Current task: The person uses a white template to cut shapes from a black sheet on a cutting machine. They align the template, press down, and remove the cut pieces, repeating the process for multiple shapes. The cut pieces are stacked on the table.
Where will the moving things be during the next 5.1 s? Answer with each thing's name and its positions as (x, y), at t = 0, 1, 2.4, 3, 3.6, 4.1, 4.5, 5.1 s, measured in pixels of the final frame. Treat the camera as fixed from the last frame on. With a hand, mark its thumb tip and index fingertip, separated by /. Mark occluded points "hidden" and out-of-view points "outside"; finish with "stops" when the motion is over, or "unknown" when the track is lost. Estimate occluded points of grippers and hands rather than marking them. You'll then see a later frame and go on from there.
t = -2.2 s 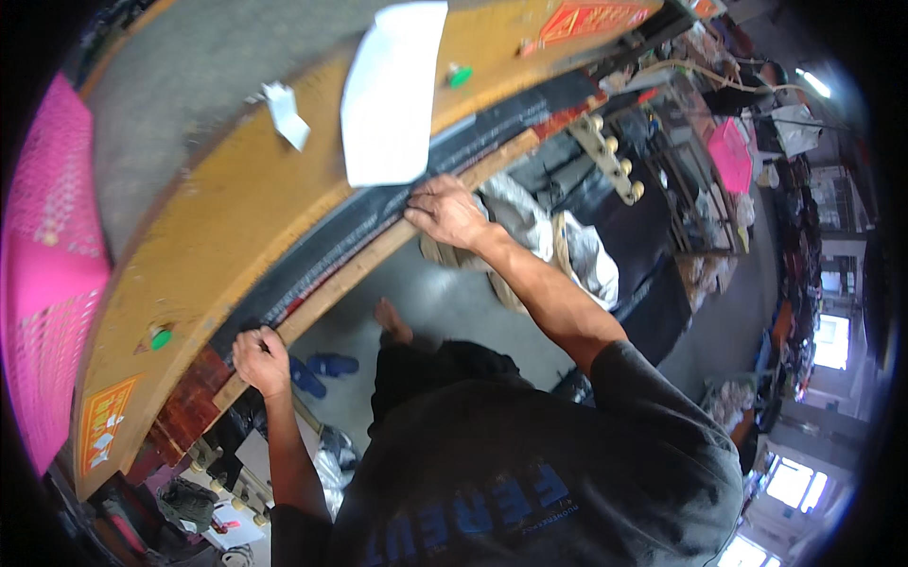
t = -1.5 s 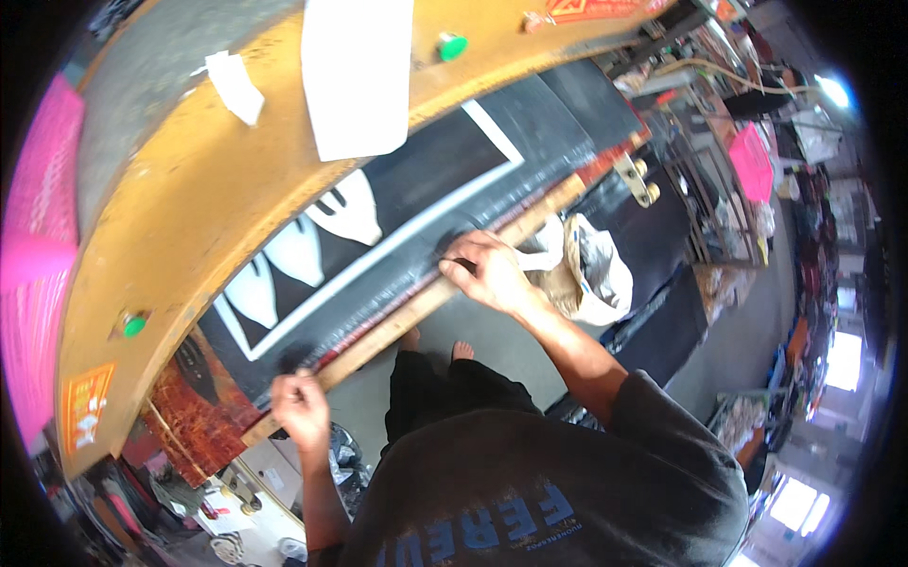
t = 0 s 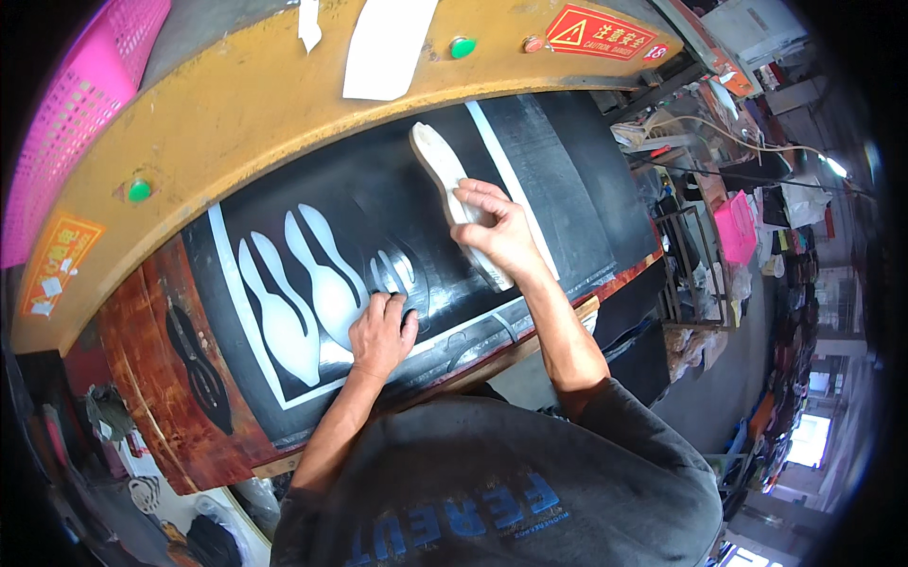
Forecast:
wooden sliding table with black mat: (383, 291) (365, 213) (399, 266) (399, 266) (399, 266) (399, 266) (398, 259) (386, 187)
white cutting template: (460, 203) (398, 152) (410, 180) (483, 221) (480, 225) (495, 204) (478, 190) hidden
black slotted cut piece: hidden hidden hidden (451, 252) (373, 258) (198, 352) stops
left hand: (412, 314)/(402, 297) (376, 254)/(363, 254) (435, 266)/(429, 273) (494, 317)/(468, 302) (341, 310)/(338, 323) (244, 440)/(262, 449) (293, 372)/(303, 379) (349, 239)/(345, 239)
right hand: (458, 234)/(455, 197) (461, 97)/(495, 74) (402, 242)/(405, 195) (492, 241)/(477, 208) (490, 239)/(476, 209) (499, 264)/(497, 226) (499, 213)/(514, 180) (479, 151)/(488, 132)

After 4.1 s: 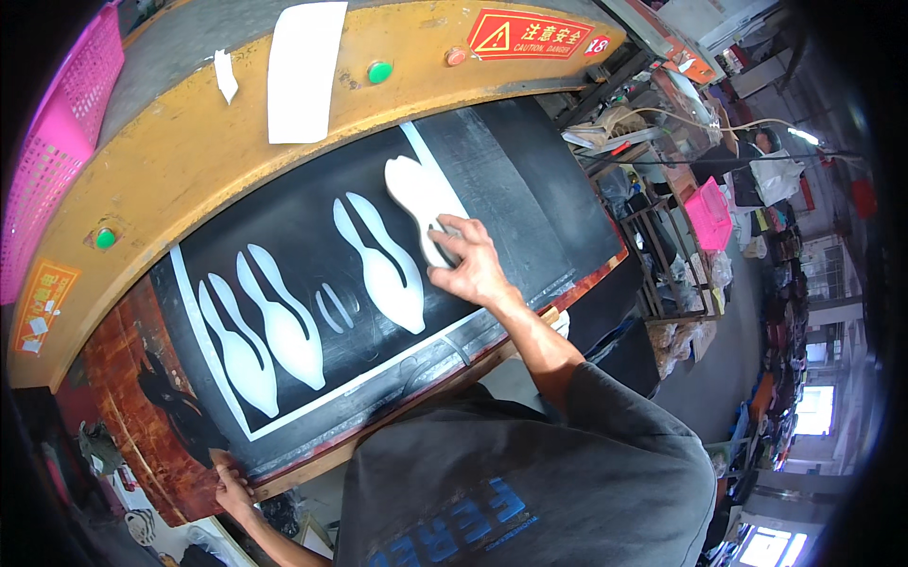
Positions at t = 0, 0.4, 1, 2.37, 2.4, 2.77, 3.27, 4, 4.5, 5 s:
wooden sliding table with black mat: (362, 298) (351, 280) (331, 215) (380, 184) (382, 182) (334, 248) (346, 277) (344, 298) stops
white cutting template: (427, 213) (411, 201) hidden hidden hidden hidden (393, 175) (461, 212) (462, 223) (574, 218)
black slotted cut pieces: hidden hidden hidden hidden hidden hidden hidden (440, 254) (348, 284) (305, 331)
left hand: (216, 463)/(235, 472) (249, 392)/(259, 399) (294, 261)/(291, 261) (263, 227)/(255, 245) (264, 228)/(255, 246) (274, 258)/(265, 271) (337, 329)/(331, 336) (490, 326)/(467, 313) (311, 329)/(333, 351) (288, 383)/(312, 387)
right hand: (438, 273)/(433, 235) (434, 221)/(448, 187) (408, 162)/(418, 142) (392, 168)/(396, 167) (393, 168)/(396, 168) (395, 205)/(403, 207) (430, 261)/(432, 255) (466, 207)/(450, 194) (471, 215)/(454, 202) (589, 217)/(572, 200)

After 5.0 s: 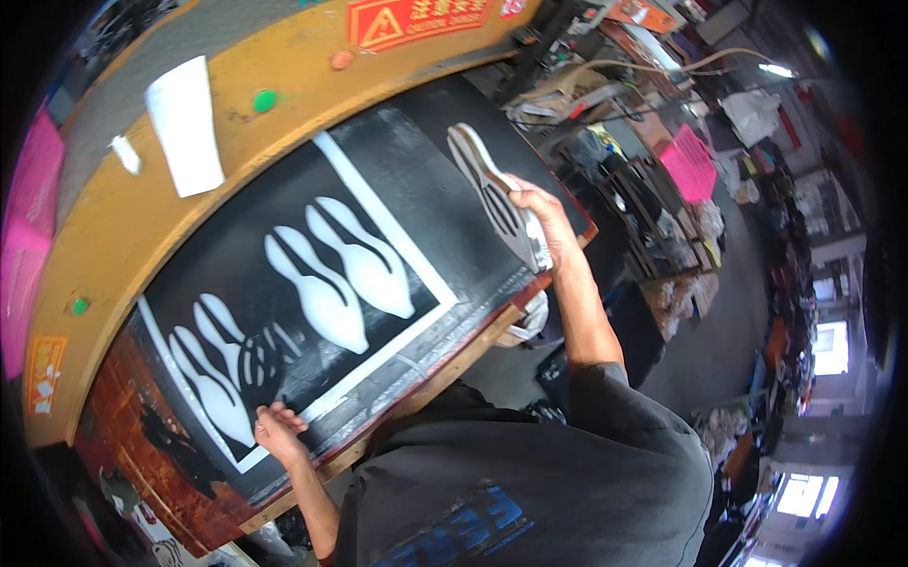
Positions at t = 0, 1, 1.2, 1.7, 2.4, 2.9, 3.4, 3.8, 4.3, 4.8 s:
white cutting template: (498, 197) (567, 263) (542, 239) (436, 228) stops
black slotted cut pieces: (265, 354) (260, 354) (257, 357) (288, 322) (289, 318) (282, 321) (253, 220) (238, 272) (391, 173) (225, 311)
left hand: (258, 406)/(281, 405) (254, 403)/(273, 403) (262, 398)/(276, 398) (323, 365)/(333, 363) (322, 380)/(336, 382) (313, 378)/(331, 373) (326, 382)/(351, 397) (244, 314)/(235, 303) (243, 288)/(244, 282) (290, 431)/(277, 417)
right hand: (515, 193)/(500, 177) (595, 266)/(570, 257) (557, 242)/(543, 228) (371, 353)/(316, 344) (318, 356)/(309, 344) (312, 344)/(307, 340) (247, 181)/(253, 172) (229, 230)/(241, 230) (419, 173)/(408, 178) (204, 264)/(221, 255)

